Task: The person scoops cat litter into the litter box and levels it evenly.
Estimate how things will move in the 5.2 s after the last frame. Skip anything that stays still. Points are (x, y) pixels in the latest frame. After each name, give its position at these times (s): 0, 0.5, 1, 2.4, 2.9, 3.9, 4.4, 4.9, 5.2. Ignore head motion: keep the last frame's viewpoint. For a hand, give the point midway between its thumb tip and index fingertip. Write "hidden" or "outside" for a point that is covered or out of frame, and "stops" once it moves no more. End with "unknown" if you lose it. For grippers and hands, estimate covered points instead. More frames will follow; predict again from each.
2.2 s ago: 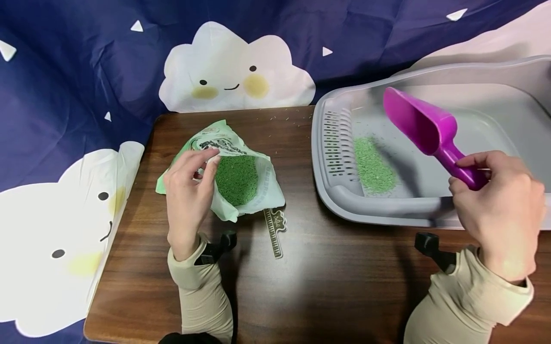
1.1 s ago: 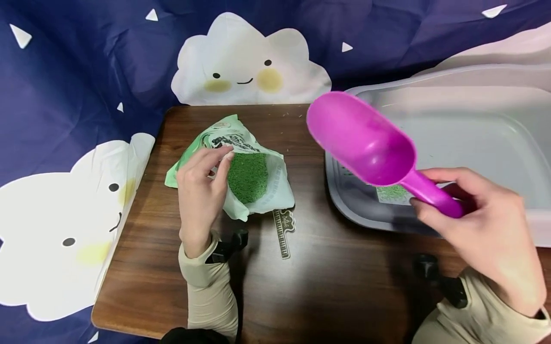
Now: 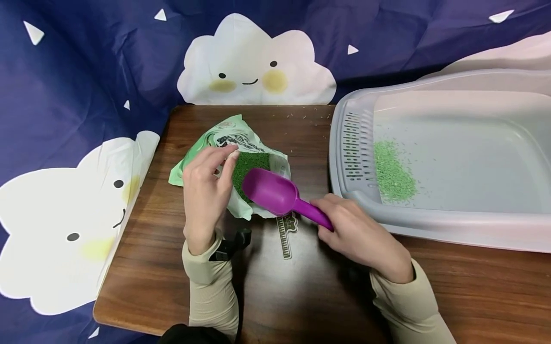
purple plastic scoop: (283, 198) (283, 197) (291, 199) (285, 196) (283, 194) (274, 189) (274, 189) (273, 188) (271, 186)
right hand: (319, 217) (314, 213) (322, 218) (312, 210) (308, 208) (299, 203) (305, 209) (301, 205) (295, 203)

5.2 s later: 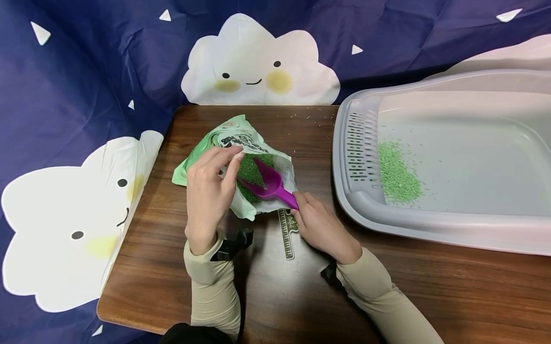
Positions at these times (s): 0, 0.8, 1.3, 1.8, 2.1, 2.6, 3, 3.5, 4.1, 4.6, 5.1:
purple plastic scoop: (274, 186) (272, 189) (272, 187) (272, 187) (274, 186) (274, 187) (276, 188) (282, 189) (294, 190) (303, 188) (311, 188)
right hand: (298, 204) (299, 208) (298, 206) (300, 204) (302, 202) (302, 203) (306, 204) (319, 204) (335, 205) (345, 206) (353, 206)

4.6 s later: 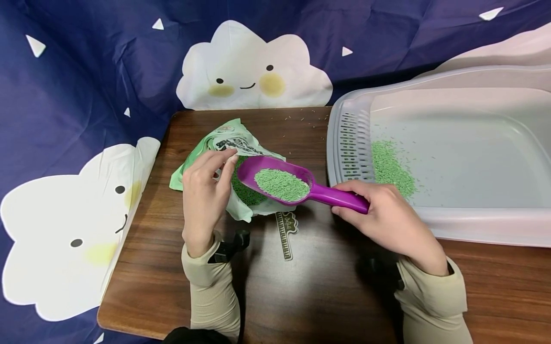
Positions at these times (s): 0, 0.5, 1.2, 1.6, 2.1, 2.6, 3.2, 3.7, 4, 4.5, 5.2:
purple plastic scoop: (297, 188) (305, 188) (323, 181) (333, 174) (351, 161) (369, 150) (404, 140) (423, 140) (437, 143) (444, 151) (443, 150)
right hand: (338, 204) (346, 204) (367, 202) (377, 197) (392, 189) (410, 181) (439, 172) (459, 171) (471, 171) (479, 175) (478, 175)

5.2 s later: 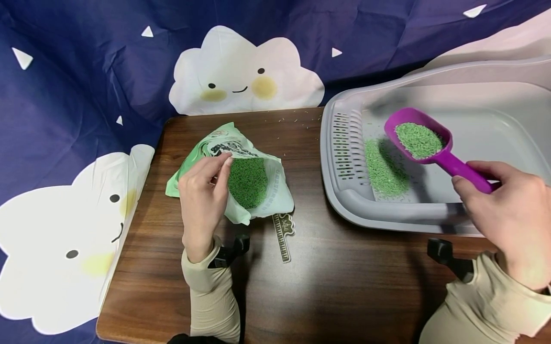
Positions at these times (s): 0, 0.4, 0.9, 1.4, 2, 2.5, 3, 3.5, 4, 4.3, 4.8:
purple plastic scoop: (434, 146) (437, 148) (440, 147) (443, 147) (446, 146) (447, 143) (449, 142) (448, 141) (444, 137) (441, 130) (397, 144)
right hand: (469, 169) (471, 169) (474, 169) (478, 169) (477, 168) (477, 168) (476, 167) (479, 168) (476, 165) (474, 165) (457, 173)

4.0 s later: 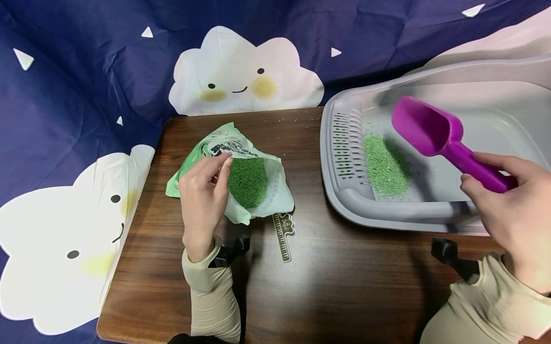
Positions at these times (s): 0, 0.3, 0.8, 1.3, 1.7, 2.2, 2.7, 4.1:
purple plastic scoop: (443, 137) (440, 129) (396, 143) (334, 188) (292, 199) (283, 206) (279, 205) (267, 196)
left hand: (237, 156) (237, 156) (237, 156) (242, 157) (243, 158) (248, 162) stops
right hand: (475, 164) (473, 164) (456, 172) (389, 203) (332, 212) (314, 213) (308, 211) (291, 212)

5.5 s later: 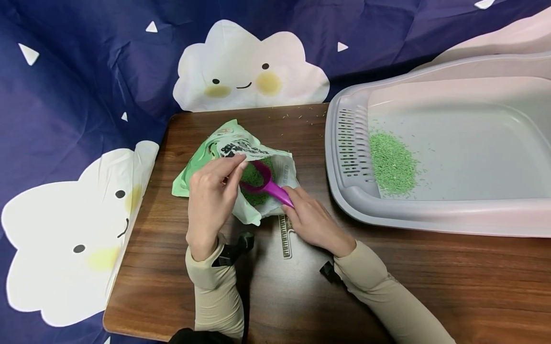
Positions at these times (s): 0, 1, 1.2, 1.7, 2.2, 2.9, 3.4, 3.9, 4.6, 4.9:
purple plastic scoop: (266, 184) (269, 181) (270, 182) (274, 183) (280, 181) (288, 184) (296, 185) (305, 185) (321, 185) (330, 181)
right hand: (287, 197) (293, 194) (295, 195) (303, 194) (311, 196) (326, 198) (337, 197) (349, 197) (367, 198) (379, 197)

